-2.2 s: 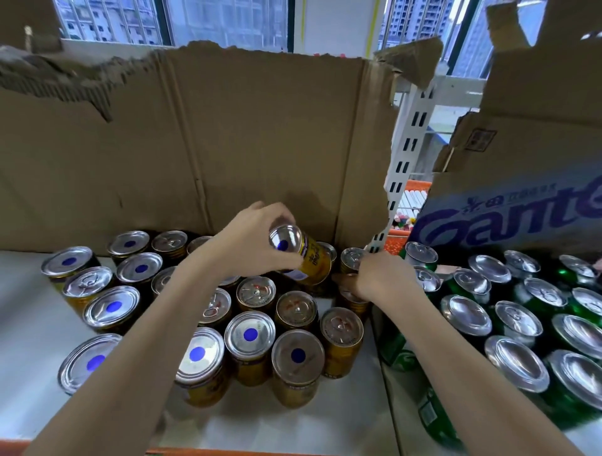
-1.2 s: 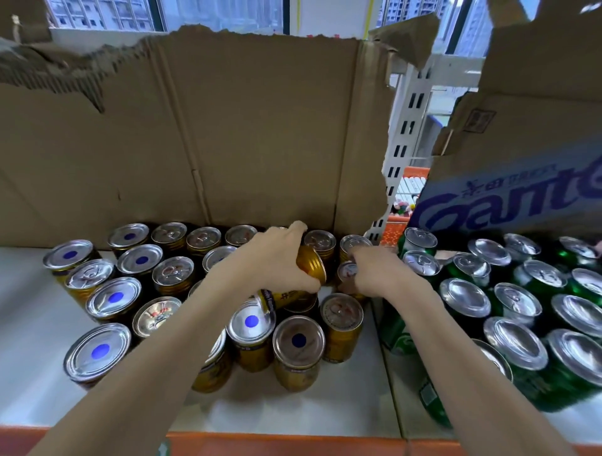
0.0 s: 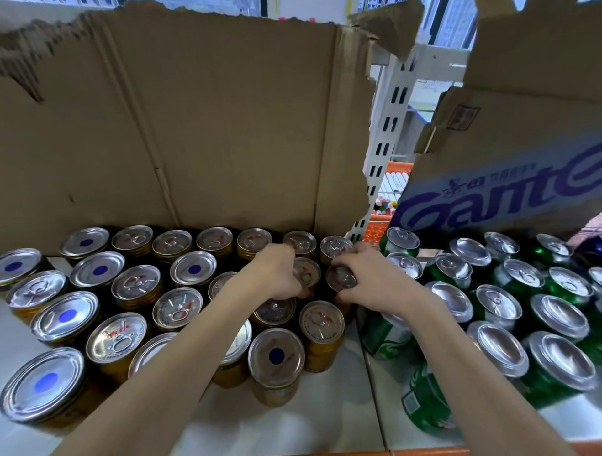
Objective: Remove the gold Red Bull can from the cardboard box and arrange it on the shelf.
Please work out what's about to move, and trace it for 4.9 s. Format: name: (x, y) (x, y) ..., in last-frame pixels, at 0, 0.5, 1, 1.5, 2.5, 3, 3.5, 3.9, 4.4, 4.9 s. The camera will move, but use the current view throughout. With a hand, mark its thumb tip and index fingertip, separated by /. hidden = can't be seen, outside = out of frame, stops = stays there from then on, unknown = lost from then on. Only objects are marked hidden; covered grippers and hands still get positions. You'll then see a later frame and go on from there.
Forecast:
gold Red Bull can: (276, 312) (276, 312) (276, 312) (284, 308) (276, 318) (279, 322) (298, 303) (307, 302) (304, 324) (302, 325)
gold Red Bull can: (321, 334) (321, 334) (321, 334) (317, 337) (335, 348) (337, 361) (349, 346) (347, 332) (342, 339) (345, 337)
left hand: (306, 290)/(289, 269) (304, 291)/(289, 275) (295, 301)/(280, 298) (294, 318)/(275, 305) (290, 255)/(272, 256) (313, 267)/(275, 255) (333, 302)/(297, 266) (333, 308)/(311, 249) (324, 346)/(299, 297) (312, 332)/(289, 316)
right hand: (333, 295)/(327, 255) (334, 288)/(319, 255) (327, 287)/(328, 251) (302, 364)/(298, 294) (327, 366)/(320, 291) (324, 390)/(336, 339) (339, 358)/(329, 295) (350, 344)/(327, 283) (341, 346)/(317, 305) (349, 335)/(337, 294)

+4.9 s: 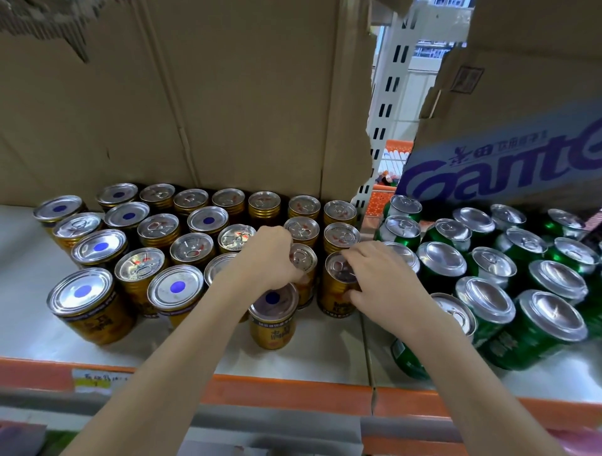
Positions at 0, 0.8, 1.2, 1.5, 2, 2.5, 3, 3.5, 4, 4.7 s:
gold Red Bull can: (221, 271) (221, 271) (228, 292) (238, 308) (268, 329) (243, 325) (273, 344) (267, 334) (289, 320) (292, 314)
gold Red Bull can: (273, 315) (273, 315) (276, 308) (299, 320) (329, 324) (334, 317) (328, 325) (334, 331) (338, 331) (338, 325)
left hand: (309, 276)/(289, 262) (220, 294)/(227, 270) (239, 306)/(238, 234) (246, 320)/(252, 265) (288, 377)/(262, 296) (262, 354)/(236, 278) (266, 355)/(300, 288) (278, 351)/(256, 273) (292, 333)/(282, 270) (299, 342)/(280, 276)
right hand: (343, 281)/(335, 245) (277, 322)/(274, 258) (261, 341)/(296, 272) (270, 357)/(301, 311) (307, 369)/(324, 312) (310, 354)/(347, 297) (340, 324)/(313, 280) (328, 347)/(329, 288) (331, 346)/(336, 288) (330, 336)/(335, 277)

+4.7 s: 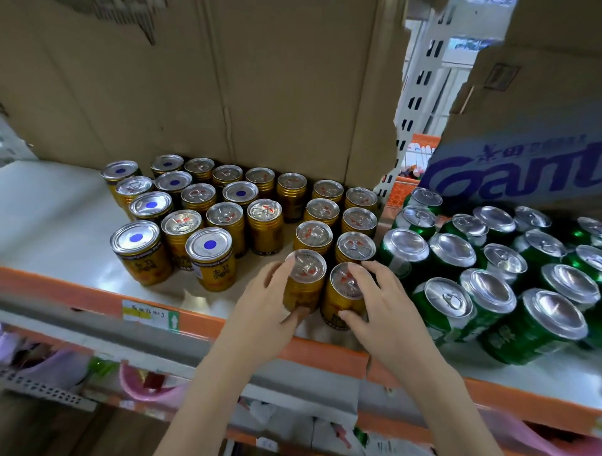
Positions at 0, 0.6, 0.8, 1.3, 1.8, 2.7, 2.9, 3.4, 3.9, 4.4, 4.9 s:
gold Red Bull can: (305, 280) (316, 294) stops
gold Red Bull can: (141, 252) (141, 252) (141, 252) (143, 253) (135, 266) (218, 266) (223, 264) (228, 263) (216, 261) stops
gold Red Bull can: (212, 258) (212, 258) (221, 258) (223, 261) (221, 270) (250, 272) (255, 270) (256, 271) (261, 269) stops
gold Red Bull can: (265, 226) (265, 226) (265, 226) (265, 226) (265, 226) (265, 226) (265, 226) (265, 226) (265, 226) (264, 219) (270, 194)
left hand: (308, 304)/(297, 245) (161, 276)/(154, 278) (145, 270)/(114, 244) (157, 281)/(136, 249) (142, 293)/(135, 230) (214, 268)/(231, 228) (225, 276)/(231, 232) (213, 298)/(219, 256) (221, 243)/(239, 216) (242, 228)/(221, 208) (242, 208)/(219, 197)
right hand: (336, 303)/(346, 253) (230, 275)/(236, 243) (195, 279)/(235, 234) (194, 290)/(216, 252) (201, 289)/(209, 229) (229, 275)/(237, 227) (235, 270)/(244, 223) (236, 268)/(243, 222) (234, 239)/(251, 216) (256, 234)/(260, 190) (255, 190)/(280, 168)

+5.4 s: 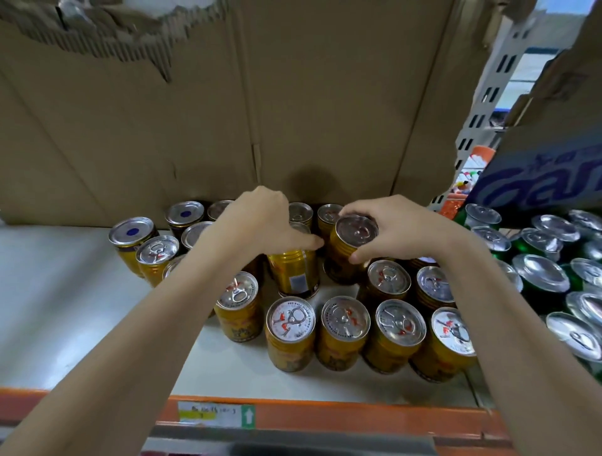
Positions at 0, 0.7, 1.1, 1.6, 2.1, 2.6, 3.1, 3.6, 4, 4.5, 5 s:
gold Red Bull can: (294, 263) (297, 267) (278, 271) (302, 274) (304, 274) (298, 260) (297, 276) (296, 275) (294, 280) stops
gold Red Bull can: (350, 246) (340, 264) (334, 264) (339, 262) (346, 248) (347, 253) (336, 274) (336, 274) (341, 280) stops
gold Red Bull can: (288, 237) (288, 237) (288, 237) (288, 237) (288, 237) (288, 237) (288, 237) (288, 237) (288, 237) (295, 241) (290, 212)
gold Red Bull can: (329, 216) (329, 216) (329, 216) (329, 216) (329, 216) (329, 216) (329, 216) (329, 216) (329, 216) (329, 220) (340, 209)
left hand: (326, 238)/(273, 233) (293, 284)/(319, 248) (306, 253)/(265, 241) (326, 242)/(286, 246) (312, 293)/(298, 262) (316, 266)/(289, 240) (312, 288)/(290, 269) (316, 280)/(297, 274) (311, 254)/(281, 254) (302, 248)/(294, 214) (309, 210)/(285, 196)
right hand: (345, 257)/(333, 215) (346, 278)/(315, 246) (321, 275)/(316, 232) (327, 272)/(327, 237) (334, 249)/(335, 208) (339, 245)/(334, 206) (326, 287)/(336, 276) (312, 276)/(322, 255) (319, 250)/(325, 234) (318, 229)/(328, 200) (333, 214)/(339, 185)

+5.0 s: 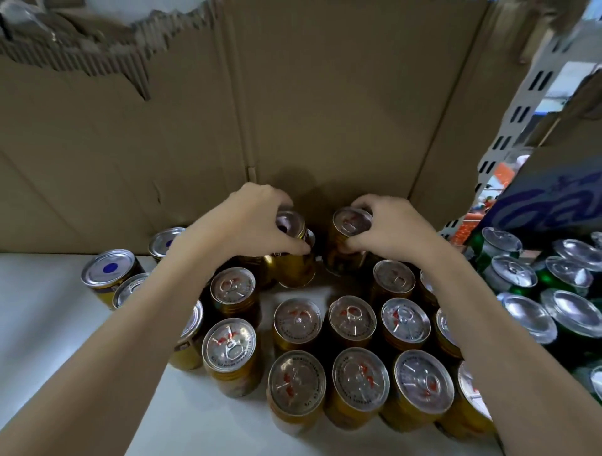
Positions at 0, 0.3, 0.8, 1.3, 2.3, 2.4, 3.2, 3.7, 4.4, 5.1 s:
gold Red Bull can: (293, 248) (297, 253) (273, 249) (259, 235) (309, 259) (308, 267) (302, 275) (304, 276) (300, 279) (300, 279)
gold Red Bull can: (347, 239) (354, 241) (335, 269) (337, 272) (340, 266) (341, 266) (347, 254) (342, 273) (346, 279) (346, 279)
gold Red Bull can: (255, 243) (255, 243) (255, 243) (255, 243) (255, 243) (255, 243) (255, 243) (255, 243) (260, 247) (264, 235)
gold Red Bull can: (299, 241) (299, 241) (299, 241) (299, 241) (299, 241) (299, 241) (299, 241) (299, 241) (294, 241) (308, 223)
left hand: (315, 246)/(287, 228) (309, 259)/(317, 208) (254, 217)/(248, 231) (268, 264)/(294, 229) (326, 277)/(315, 239) (323, 289)/(314, 242) (316, 280)/(289, 271) (318, 283)/(296, 274) (263, 233)/(252, 220) (280, 235)/(262, 211)
right hand: (340, 246)/(346, 211) (345, 253)/(348, 206) (333, 281)/(335, 240) (333, 285)/(338, 252) (336, 281)/(343, 247) (335, 281)/(343, 246) (340, 263)/(339, 218) (323, 281)/(331, 266) (284, 241)/(299, 229) (292, 216)/(312, 201)

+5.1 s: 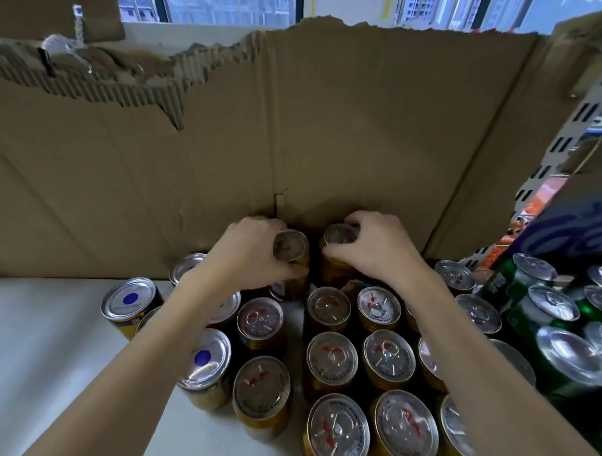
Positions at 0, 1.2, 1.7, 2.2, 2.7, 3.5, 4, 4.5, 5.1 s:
gold Red Bull can: (290, 262) (285, 281) (294, 273) (332, 267) (328, 270) stops
gold Red Bull can: (338, 251) (364, 263) (361, 266) (364, 266) (366, 274) stops
gold Red Bull can: (206, 368) (206, 368) (206, 368) (206, 368) (206, 368) (194, 380) outside outside (92, 433)
gold Red Bull can: (262, 396) (262, 396) (262, 396) (262, 396) (262, 396) (262, 395) (235, 408) (229, 411) (229, 410)
left hand: (309, 265)/(289, 239) (266, 272)/(308, 262) (308, 281)/(285, 263) (342, 272)/(319, 278) (301, 270)/(294, 253) (210, 433)/(217, 356) outside/(148, 380) outside/(92, 389) (120, 424)/(106, 357)
right hand: (322, 245)/(340, 228) (340, 260)/(371, 248) (341, 267)/(369, 259) (349, 270)/(375, 244) (340, 268)/(346, 250) (236, 426)/(230, 346) (203, 444)/(203, 361) outside/(198, 365) (191, 451)/(202, 361)

